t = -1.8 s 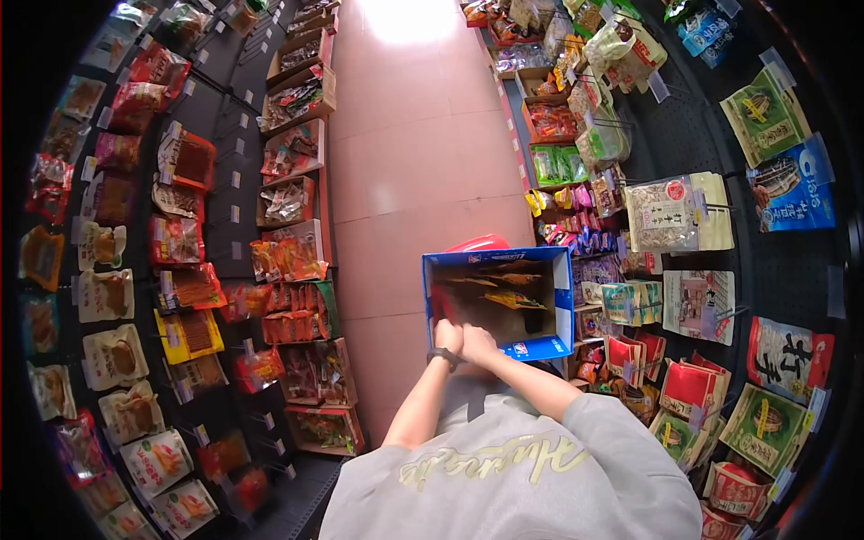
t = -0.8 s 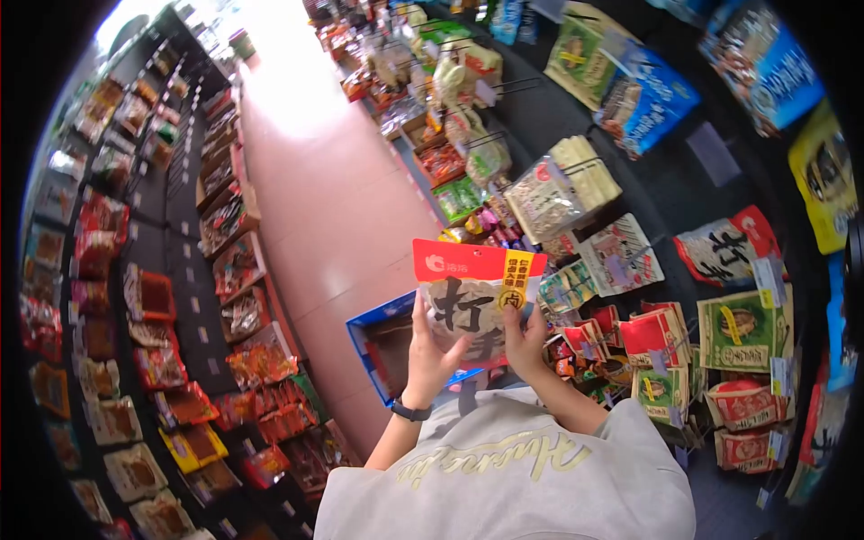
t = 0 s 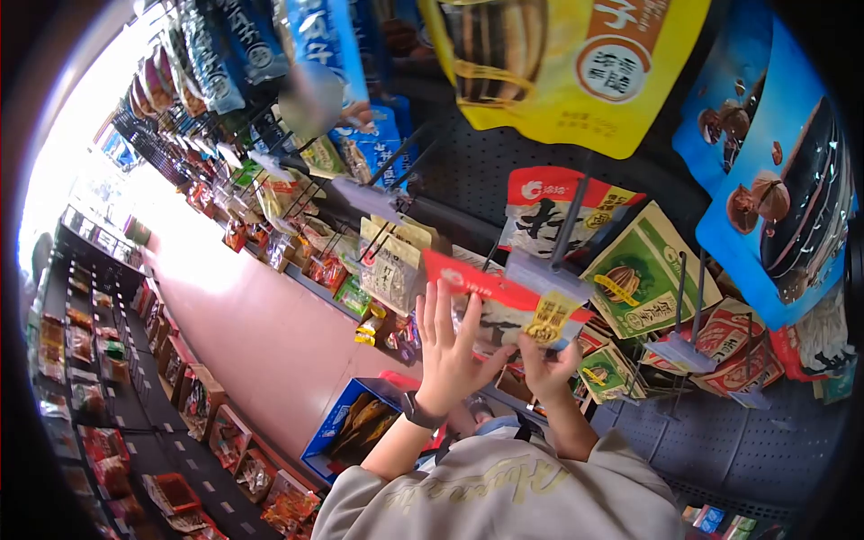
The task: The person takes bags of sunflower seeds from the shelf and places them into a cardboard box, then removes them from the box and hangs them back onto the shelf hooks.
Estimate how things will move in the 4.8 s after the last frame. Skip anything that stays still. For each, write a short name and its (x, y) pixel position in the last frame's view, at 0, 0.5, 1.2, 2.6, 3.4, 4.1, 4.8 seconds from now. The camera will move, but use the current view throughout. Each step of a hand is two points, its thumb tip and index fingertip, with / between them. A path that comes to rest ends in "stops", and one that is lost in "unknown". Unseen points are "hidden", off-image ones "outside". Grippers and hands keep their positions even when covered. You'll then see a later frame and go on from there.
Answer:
red and white sunflower seed bag: (502, 310) (536, 288) (573, 223) (555, 217) stops
red and white sunflower seed bag: hidden hidden hidden (360, 464) (343, 448) (433, 360) (527, 321)
left hand: (506, 346)/(471, 292) (546, 321)/(542, 271) (568, 248)/(585, 201) (355, 479)/(335, 479) (330, 471)/(321, 464) (399, 379)/(402, 375) (548, 346)/(538, 296)
right hand: (517, 338)/(534, 326) (555, 320)/(570, 303) (570, 260)/(578, 246) (346, 472)/(351, 465) (324, 457)/(325, 455) (428, 379)/(435, 364) (564, 339)/(573, 316)

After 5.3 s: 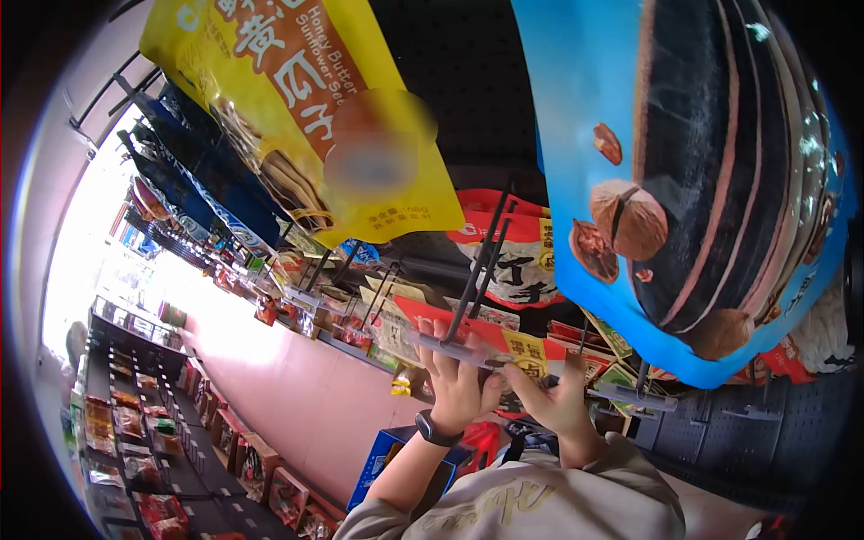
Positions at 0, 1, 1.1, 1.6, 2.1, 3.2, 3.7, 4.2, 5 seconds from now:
red and white sunflower seed bag: (494, 351) (523, 261) stops
orange sunflower seed bag: (415, 472) (415, 472) (415, 472) (415, 472) (419, 470) (369, 441) (401, 333) (392, 298) (424, 234)
left hand: (500, 374)/(473, 331) (472, 355)/(466, 314) (438, 392)/(424, 359) (390, 509)/(380, 504) (403, 486)/(403, 480) (327, 441)/(300, 428) (380, 350)/(355, 320) (374, 319)/(345, 288) (409, 277)/(392, 243)
right hand: (508, 369)/(510, 347) (527, 338)/(562, 320) (495, 382)/(512, 369) (396, 476)/(388, 469) (424, 462)/(419, 461) (358, 446)/(361, 434) (377, 344)/(380, 330) (364, 315)/(368, 301) (410, 254)/(431, 230)

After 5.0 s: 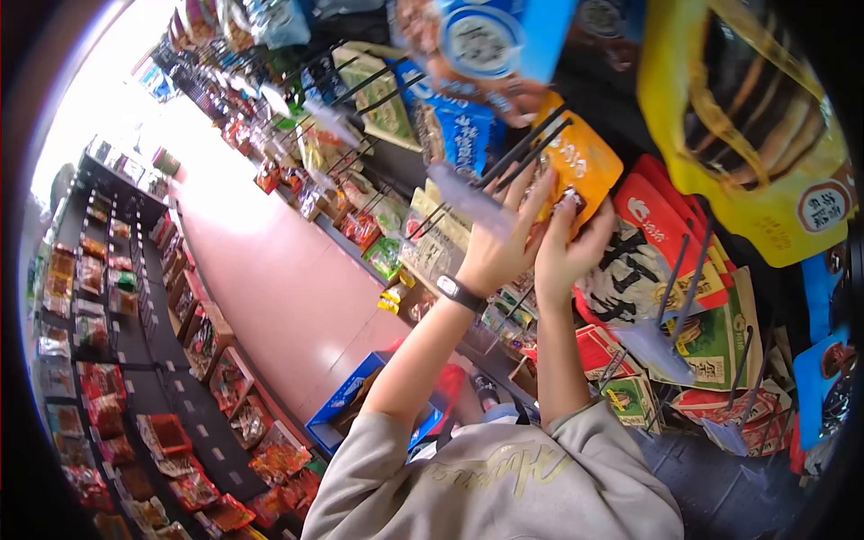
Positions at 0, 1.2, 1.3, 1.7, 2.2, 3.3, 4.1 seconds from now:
orange sunflower seed bag: hidden (373, 393) (366, 398) (349, 401) (431, 330) (488, 227) (556, 186)
left hand: (543, 218)/(546, 171) (354, 403)/(352, 403) (350, 407)/(349, 406) (322, 407)/(310, 391) (402, 332)/(365, 299) (509, 253)/(496, 206) (559, 205)/(567, 161)
right hand: (569, 198)/(600, 184) (377, 385)/(374, 385) (364, 392)/(362, 392) (343, 380)/(348, 379) (435, 326)/(437, 314) (520, 248)/(517, 240) (562, 199)/(580, 183)

